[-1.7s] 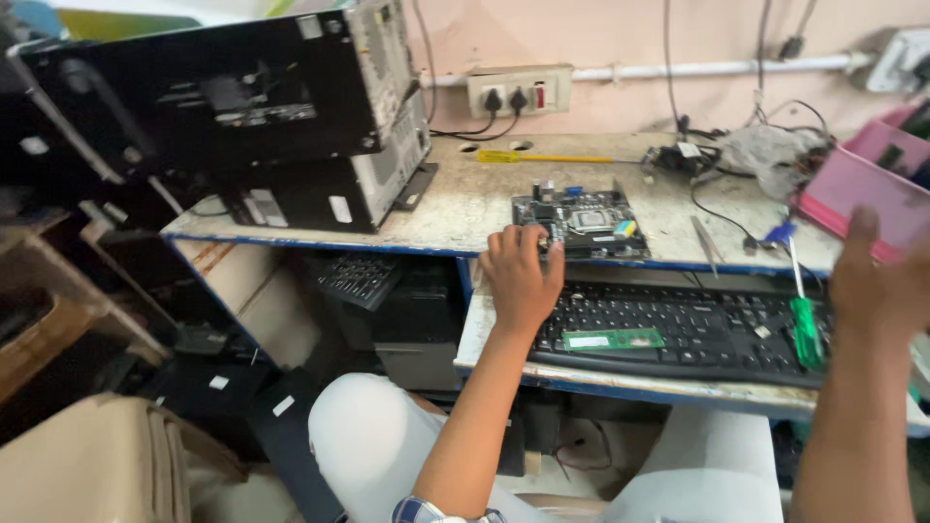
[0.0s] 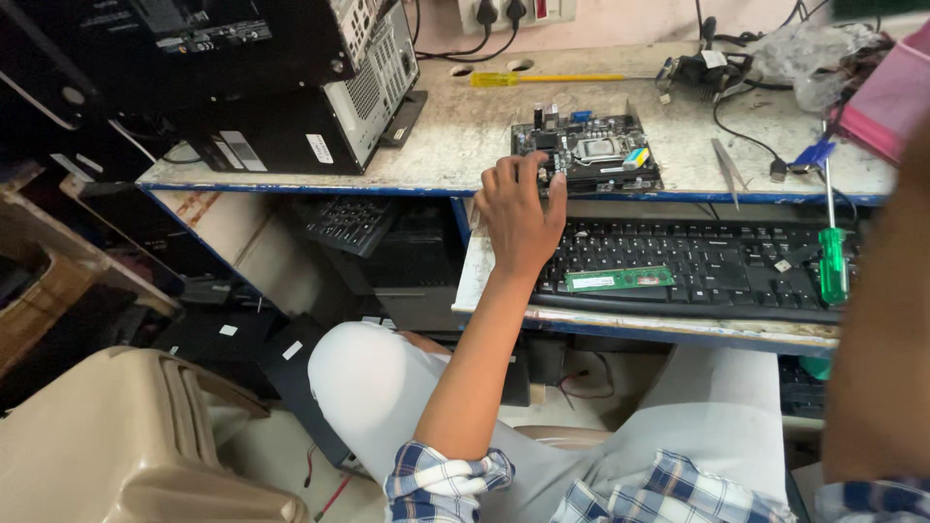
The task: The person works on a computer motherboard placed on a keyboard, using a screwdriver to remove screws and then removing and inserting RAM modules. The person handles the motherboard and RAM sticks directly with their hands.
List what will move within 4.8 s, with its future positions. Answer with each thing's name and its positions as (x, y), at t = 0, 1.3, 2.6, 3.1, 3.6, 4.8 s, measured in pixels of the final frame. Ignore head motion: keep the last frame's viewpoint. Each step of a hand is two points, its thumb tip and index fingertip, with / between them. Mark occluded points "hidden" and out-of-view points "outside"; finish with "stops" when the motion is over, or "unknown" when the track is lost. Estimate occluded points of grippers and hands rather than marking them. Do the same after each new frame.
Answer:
green RAM stick with black chips: hidden (592, 159) (596, 155) (598, 155) (597, 155) (614, 134)
right hand: (884, 24)/outside (627, 156)/(634, 129) (654, 146)/(646, 133) (656, 143)/(648, 134) (659, 146)/(649, 132) (639, 158)/(647, 142)

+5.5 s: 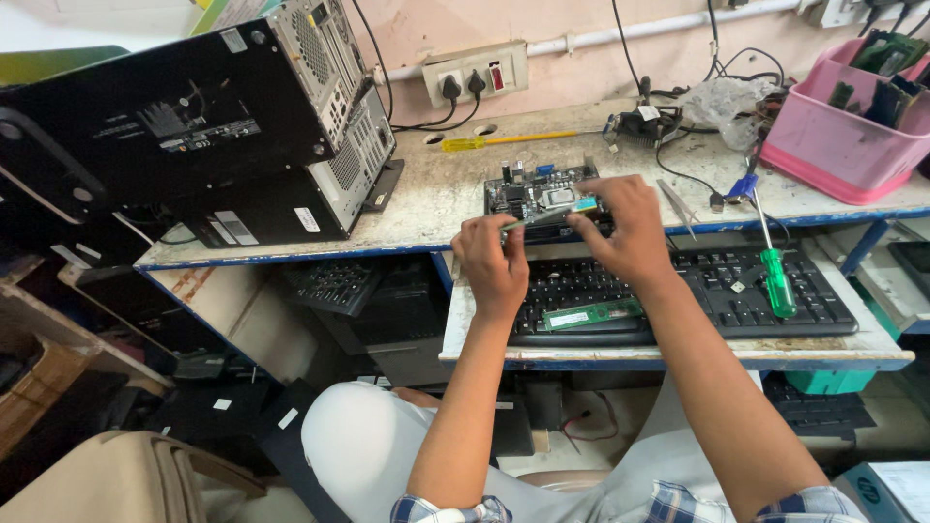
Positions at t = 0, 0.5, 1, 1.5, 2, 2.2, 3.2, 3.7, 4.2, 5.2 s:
green RAM stick with black chips: (541, 218) (524, 207) (549, 214) (573, 180) (581, 171) (580, 169) (573, 181) (548, 206) (551, 210) (554, 216)
left hand: (521, 222)/(514, 220) (508, 220)/(501, 220) (527, 230)/(522, 225) (600, 371)/(598, 359) (630, 516)/(630, 516) (642, 514)/(620, 520) (664, 506)/(644, 498) (501, 212)/(501, 200) (515, 217)/(520, 203) (510, 223)/(523, 206)
right hand: (575, 218)/(580, 193) (595, 212)/(595, 197) (583, 222)/(583, 190) (604, 197)/(605, 188) (606, 191)/(610, 187) (606, 190)/(610, 185) (598, 201)/(603, 194) (591, 210)/(587, 201) stops

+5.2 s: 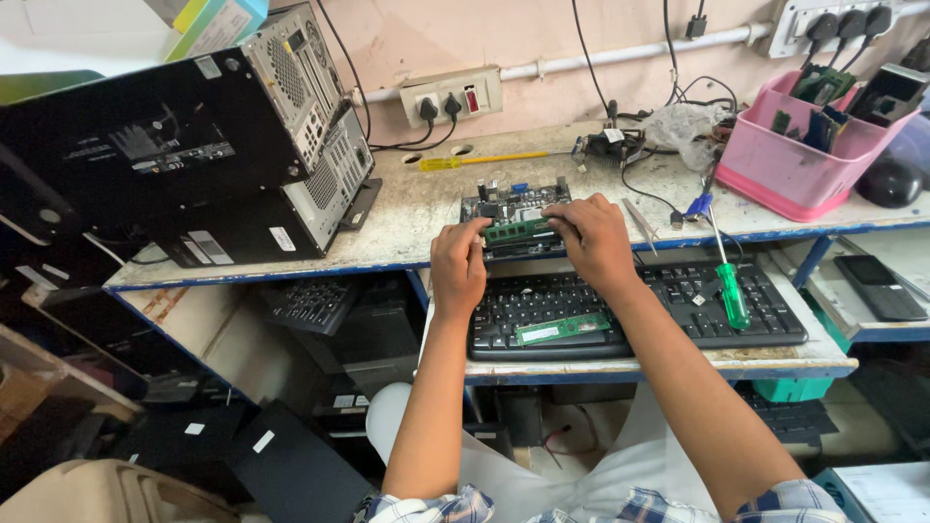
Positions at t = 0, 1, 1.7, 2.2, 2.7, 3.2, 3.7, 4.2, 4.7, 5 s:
blue RAM stick with white labels: hidden hidden hidden hidden hidden hidden hidden (622, 164) (533, 210) (532, 214)
right hand: (551, 222)/(548, 213) (598, 215)/(588, 214) (590, 209)/(589, 183) (720, 169)/(764, 132) (833, 151)/(850, 139) (864, 127)/(861, 115) (880, 121)/(876, 116) (682, 145)/(689, 146) (587, 208)/(592, 204) (580, 209)/(590, 200)

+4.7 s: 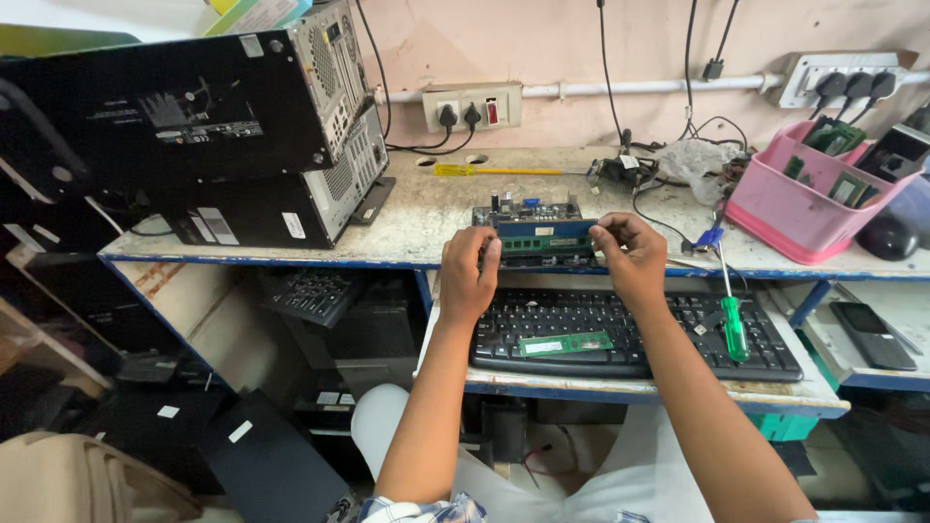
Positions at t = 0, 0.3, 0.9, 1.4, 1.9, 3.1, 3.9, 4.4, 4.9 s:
blue RAM stick with white labels: (543, 228) (542, 232) (542, 229) (542, 239) stops

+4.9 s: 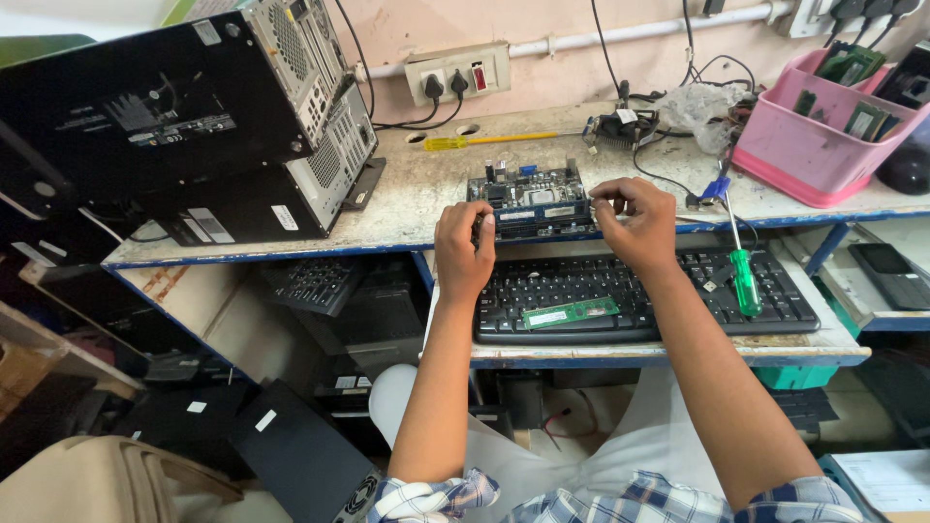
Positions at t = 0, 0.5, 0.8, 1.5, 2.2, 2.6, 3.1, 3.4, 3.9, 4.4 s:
green RAM stick with white label: hidden hidden hidden (870, 127) (870, 127) (870, 127) (905, 110) (928, 99) (641, 137) (539, 194)
left hand: (491, 218)/(490, 214) (485, 221)/(491, 214) (485, 227)/(497, 210) (501, 232)/(507, 208) (500, 226)/(495, 201) (501, 229)/(495, 212) (504, 227)/(501, 213) (508, 227)/(503, 214) (499, 227)/(495, 208) (488, 216)/(488, 209)
right hand: (601, 202)/(598, 194) (600, 205)/(590, 196) (598, 209)/(586, 191) (582, 229)/(570, 196) (629, 189)/(642, 160) (877, 165)/(923, 124) (894, 111)/(908, 92) (923, 96)/outside (688, 141)/(708, 132) (581, 188)/(593, 176)

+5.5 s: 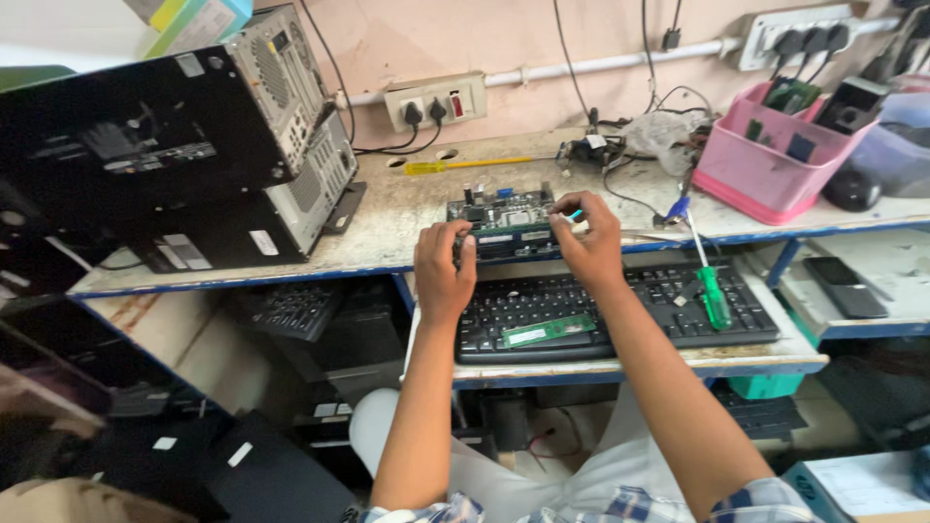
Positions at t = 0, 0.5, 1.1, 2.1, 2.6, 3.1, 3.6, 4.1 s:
plain dark blue RAM stick: (801, 147) (798, 138) (794, 128) (520, 215) stops
left hand: (470, 239)/(469, 228) (483, 243)/(480, 231) (477, 249)/(472, 238) (478, 232)/(479, 210) (478, 233)/(474, 207) (480, 235)/(480, 218) stops
right hand: (555, 216)/(560, 209) (726, 198)/(755, 179) (833, 126)/(877, 115) (563, 209)/(570, 196) (559, 213)/(562, 196) (563, 212)/(565, 206) stops

